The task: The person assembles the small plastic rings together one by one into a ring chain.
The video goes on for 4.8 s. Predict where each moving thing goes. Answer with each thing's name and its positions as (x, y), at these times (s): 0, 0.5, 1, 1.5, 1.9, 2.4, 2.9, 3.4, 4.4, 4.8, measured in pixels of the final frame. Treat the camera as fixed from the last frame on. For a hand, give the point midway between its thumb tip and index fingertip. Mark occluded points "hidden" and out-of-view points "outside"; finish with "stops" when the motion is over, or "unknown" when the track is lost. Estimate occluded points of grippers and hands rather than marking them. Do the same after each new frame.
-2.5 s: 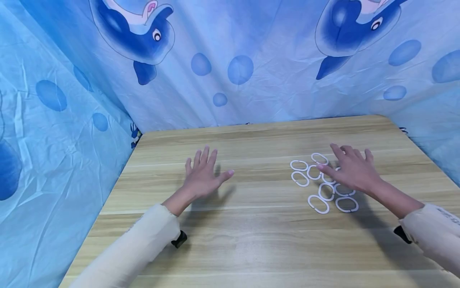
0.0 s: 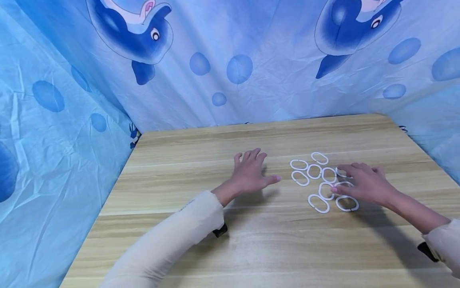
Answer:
left hand: (270, 166) (286, 168) (300, 179) (304, 189) (306, 193) (304, 189) (302, 184) (300, 182) (298, 184) (297, 186)
right hand: (333, 179) (333, 186) (335, 196) (339, 202) (339, 204) (340, 203) (342, 205) stops

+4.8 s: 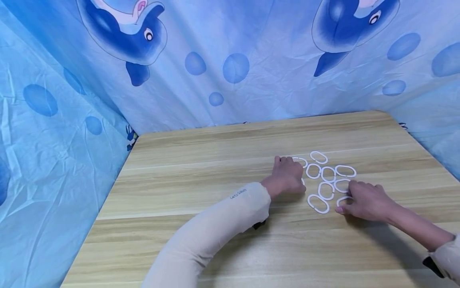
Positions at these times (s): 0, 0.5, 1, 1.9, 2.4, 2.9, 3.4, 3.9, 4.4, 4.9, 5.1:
white plastic oval ring: (301, 182) (300, 179) (299, 177) (289, 168) (280, 169) (273, 165) (275, 161) (275, 160) (273, 159) stops
white plastic oval ring: (345, 204) (343, 204) (342, 201) (331, 184) (315, 168) (303, 162) (294, 159) (287, 160) (283, 160) (280, 161) (279, 160)
left hand: (296, 187) (294, 185) (293, 184) (286, 172) (280, 168) (273, 162) (273, 158) (274, 156) (271, 156) (269, 155) (268, 155)
right hand: (343, 206) (340, 207) (339, 206) (325, 186) (311, 169) (300, 161) (293, 159) (286, 161) (284, 162) (280, 163) (278, 163)

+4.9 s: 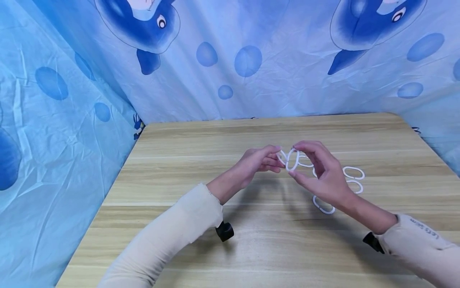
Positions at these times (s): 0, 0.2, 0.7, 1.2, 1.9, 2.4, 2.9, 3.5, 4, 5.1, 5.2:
white plastic oval ring: (282, 158) (282, 157) (280, 155) (287, 154) (285, 162) (279, 162) (282, 163) (277, 161) (264, 151) (263, 157) (263, 157)
white plastic oval ring: (293, 160) (292, 159) (290, 158) (290, 157) (292, 151) (290, 151) (289, 150) (284, 148) (273, 142) (269, 143) (269, 144)
left hand: (280, 153) (279, 153) (276, 152) (282, 152) (282, 156) (276, 152) (282, 158) (277, 153) (263, 143) stops
right hand: (292, 162) (291, 162) (289, 160) (289, 160) (292, 153) (289, 154) (289, 154) (289, 154) (311, 149) (351, 161) (352, 163)

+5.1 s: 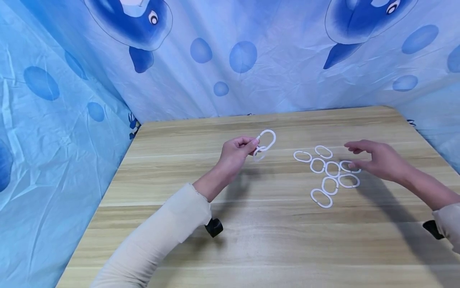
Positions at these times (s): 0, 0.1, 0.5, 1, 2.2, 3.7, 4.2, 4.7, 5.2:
white plastic oval ring: (259, 154) (259, 154) (260, 156) (262, 156) (260, 157) (271, 159) (272, 161) stops
white plastic oval ring: (266, 140) (266, 140) (267, 142) (268, 143) (267, 142) (273, 147) (273, 149) stops
white plastic oval ring: (350, 166) (350, 166) (350, 166) (352, 167) (357, 167) (339, 145) (319, 140) (306, 136) (294, 137)
left hand: (256, 142) (256, 142) (256, 143) (258, 144) (256, 143) (263, 147) (263, 149) stops
right hand: (347, 156) (349, 158) (351, 165) (345, 169) (352, 169) (333, 148) (314, 141) (299, 135) (286, 137)

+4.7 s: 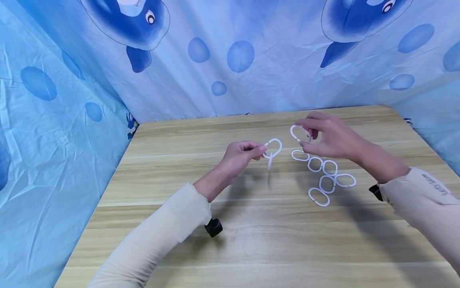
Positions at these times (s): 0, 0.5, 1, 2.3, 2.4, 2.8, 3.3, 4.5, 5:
white plastic oval ring: (272, 149) (273, 149) (273, 151) (270, 147) (269, 147) (269, 150) (268, 148) (271, 157) (263, 155)
white plastic oval ring: (300, 134) (288, 135) (279, 140) (282, 146) (282, 146) (281, 148) (281, 148) (271, 150) (268, 141)
right hand: (296, 134) (283, 136) (273, 141) (275, 149) (275, 150) (274, 150) (275, 150) (272, 149) (308, 145)

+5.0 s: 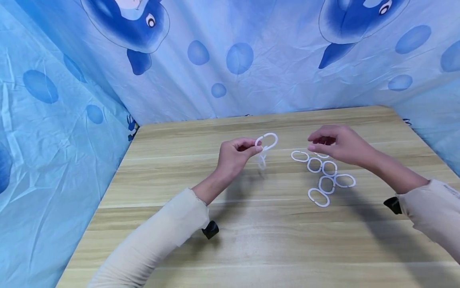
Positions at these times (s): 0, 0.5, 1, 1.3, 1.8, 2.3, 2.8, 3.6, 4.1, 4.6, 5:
white plastic oval ring: (262, 163) (261, 160) (260, 161) (265, 167) (266, 169) (266, 170) (266, 170) (261, 164) (262, 165) (265, 167) (272, 173)
white plastic oval ring: (262, 155) (262, 154) (263, 154) (263, 156) (263, 157) (263, 157) (263, 157) (262, 156) (265, 157) (267, 159) (270, 163)
white plastic oval ring: (267, 142) (266, 141) (267, 141) (266, 141) (265, 143) (266, 143) (265, 142) (267, 144) (267, 145) (270, 147) (272, 150)
white plastic oval ring: (344, 181) (344, 181) (344, 181) (345, 180) (343, 181) (342, 180) (344, 177) (332, 146) (321, 140) (303, 132) (287, 130)
left hand: (258, 146) (258, 146) (258, 146) (257, 146) (257, 148) (257, 147) (257, 147) (258, 147) (259, 149) (260, 151) (264, 153)
right hand: (307, 145) (325, 157) (338, 178) (339, 186) (341, 185) (341, 183) (341, 182) (330, 144) (319, 138) (300, 129) (283, 130)

